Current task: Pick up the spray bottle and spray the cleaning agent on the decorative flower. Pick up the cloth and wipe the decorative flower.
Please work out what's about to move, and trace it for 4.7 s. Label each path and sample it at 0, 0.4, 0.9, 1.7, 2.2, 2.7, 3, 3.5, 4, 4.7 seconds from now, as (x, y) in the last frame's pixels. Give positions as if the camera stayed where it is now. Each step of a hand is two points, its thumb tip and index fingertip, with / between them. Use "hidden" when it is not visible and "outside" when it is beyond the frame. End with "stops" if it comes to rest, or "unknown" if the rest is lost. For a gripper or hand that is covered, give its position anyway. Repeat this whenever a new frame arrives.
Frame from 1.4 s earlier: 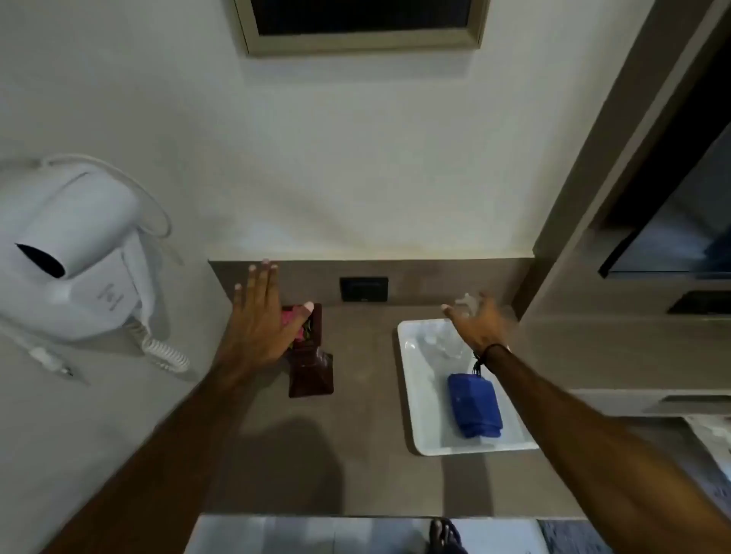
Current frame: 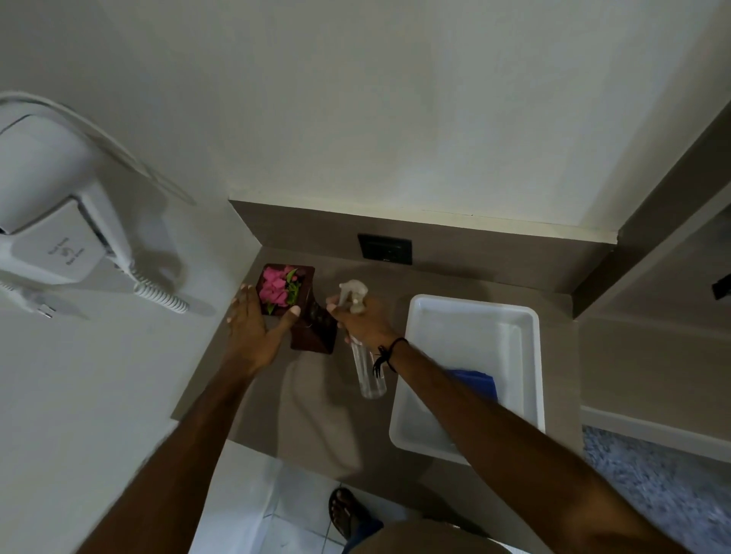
clear spray bottle: (364, 346) (362, 354) (443, 301) (462, 313) stops
folded blue cloth: (476, 385) (476, 385) (476, 385) (467, 409) (419, 361) (321, 305) (341, 322) (316, 312) (329, 326) (373, 339)
left hand: (295, 306)/(254, 280) (296, 307)/(262, 292) (297, 307)/(261, 289) (295, 310)/(252, 284) (295, 308)/(249, 283) (294, 306)/(250, 285) (294, 309)/(250, 284) (294, 308)/(251, 284) (294, 308)/(250, 286) (357, 333)/(344, 302)
right hand: (330, 306)/(329, 304) (324, 310)/(332, 322) (423, 262)/(419, 274) (456, 397)/(487, 392) (416, 337)/(423, 341) (318, 310)/(320, 311) (352, 323)/(350, 326) (317, 310)/(316, 310) (331, 331)/(333, 334) (377, 345)/(380, 325)

